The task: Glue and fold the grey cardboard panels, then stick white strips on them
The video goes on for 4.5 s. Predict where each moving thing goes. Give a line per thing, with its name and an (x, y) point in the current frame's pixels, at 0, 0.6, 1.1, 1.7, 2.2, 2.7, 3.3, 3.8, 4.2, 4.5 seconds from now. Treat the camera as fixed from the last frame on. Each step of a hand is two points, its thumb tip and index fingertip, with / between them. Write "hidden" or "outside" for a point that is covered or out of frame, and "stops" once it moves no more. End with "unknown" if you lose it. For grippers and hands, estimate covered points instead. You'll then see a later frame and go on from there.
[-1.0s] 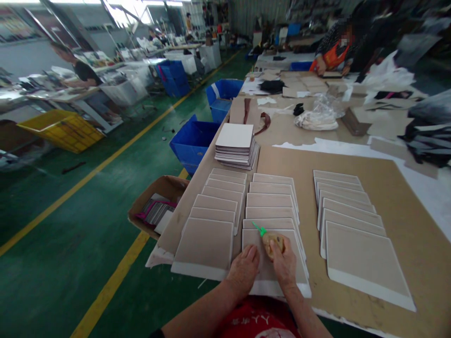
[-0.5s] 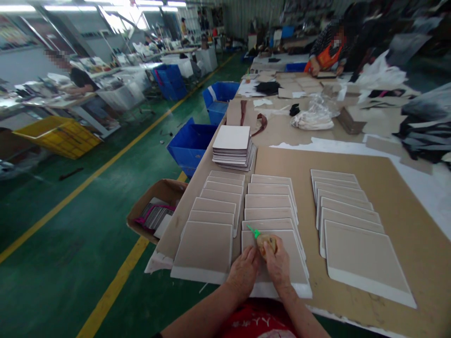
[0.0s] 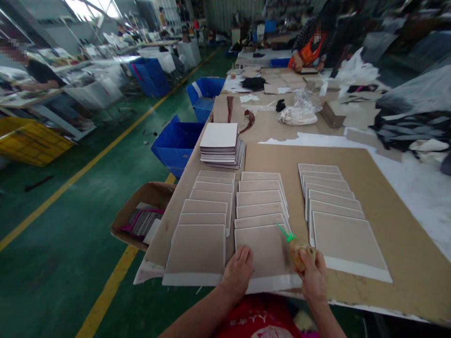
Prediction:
glue bottle with green nozzle: (300, 253) (302, 253) (280, 253) (262, 255) (255, 248) (232, 255) (223, 258) (199, 253) (190, 251) (226, 240)
left hand: (252, 267)/(253, 251) (252, 267)/(253, 252) (253, 268)/(253, 252) (252, 268)/(253, 257) (213, 270)/(217, 254) (185, 258)/(191, 245) (180, 260)/(188, 248) stops
right hand: (301, 249)/(304, 250) (304, 252)/(308, 250) (283, 252)/(285, 248) (263, 252)/(265, 247) (257, 244)/(259, 244) (232, 254)/(240, 252) (220, 254)/(232, 252) (195, 252)/(206, 247) (189, 249)/(198, 247) (223, 240)/(234, 238)

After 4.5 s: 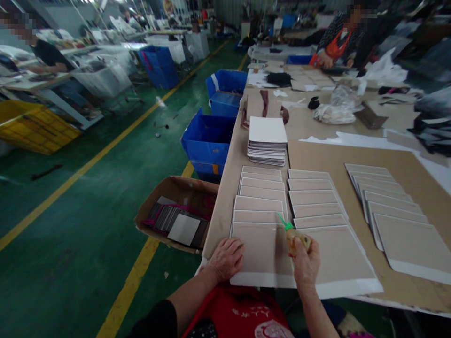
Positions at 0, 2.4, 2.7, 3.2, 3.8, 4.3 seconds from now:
glue bottle with green nozzle: (296, 238) hidden hidden (296, 210) (278, 206) (257, 202)

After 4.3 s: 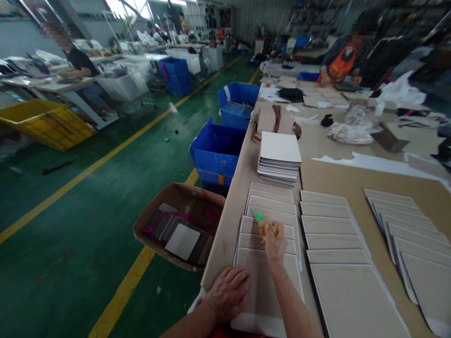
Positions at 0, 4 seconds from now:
glue bottle with green nozzle: (266, 226) (300, 204)
right hand: (268, 224)/(270, 223) (301, 201)/(304, 203)

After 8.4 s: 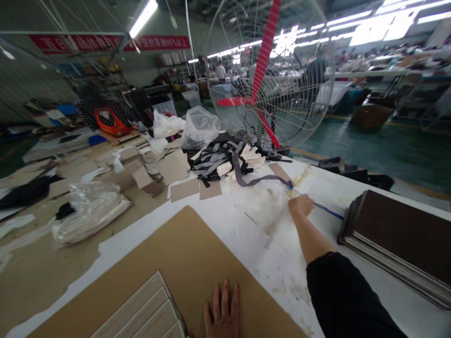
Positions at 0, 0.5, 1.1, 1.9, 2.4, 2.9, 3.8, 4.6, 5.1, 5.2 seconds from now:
right hand: (288, 192)/(293, 190) (284, 179)/(290, 176) (267, 196)/(269, 192) (259, 189)/(261, 190) unknown

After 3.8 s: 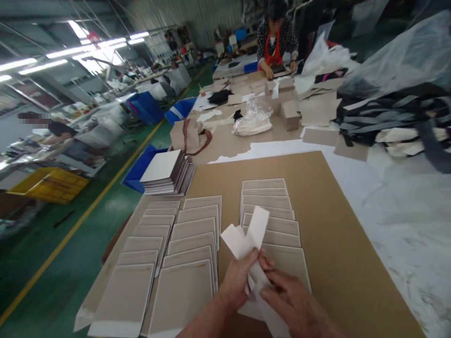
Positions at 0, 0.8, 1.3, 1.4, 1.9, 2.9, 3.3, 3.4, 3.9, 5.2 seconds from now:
bunch of white strips: (250, 253) (232, 269) (207, 260) (206, 262) (209, 294) (210, 296) (215, 302) (213, 313) (206, 294) (228, 296)
single white strip: hidden (253, 261) outside (210, 329) (222, 267) (235, 267) (239, 271) (238, 271) (261, 273) (253, 268)
left hand: (259, 249)/(264, 256) (246, 287)/(249, 289) (212, 246)/(221, 250) (214, 248)/(224, 250) (221, 283)/(232, 283) (226, 287)/(233, 284) (234, 299)/(234, 302) (234, 298)/(235, 306) (217, 270)/(214, 283) (235, 269)/(237, 280)
right hand: (265, 280)/(260, 278) (268, 242)/(274, 252) (220, 317)/(227, 335) (210, 287)/(218, 300) (221, 260)/(223, 264) (245, 253)/(247, 255) (251, 252)/(251, 254) (252, 253)/(252, 251) (276, 260)/(280, 266) (263, 251)/(270, 256)

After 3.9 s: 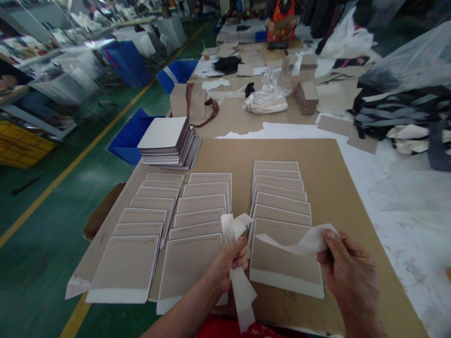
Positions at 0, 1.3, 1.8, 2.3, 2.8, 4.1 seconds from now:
bunch of white strips: (236, 263) (257, 265) (247, 247) (250, 234) (247, 229) (247, 237)
single white strip: (300, 244) (288, 240) (284, 246) (287, 231) (287, 230) (284, 234)
left hand: (249, 241)/(240, 253) (265, 241)/(262, 251) (259, 232)/(254, 235) (262, 224)/(257, 227) (258, 220)/(254, 224) (257, 226)/(255, 228)
right hand: (322, 232)/(319, 239) (310, 223)/(310, 229) (311, 254)/(312, 259) (312, 235)/(314, 239) (307, 235)/(307, 240) (308, 234)/(310, 238)

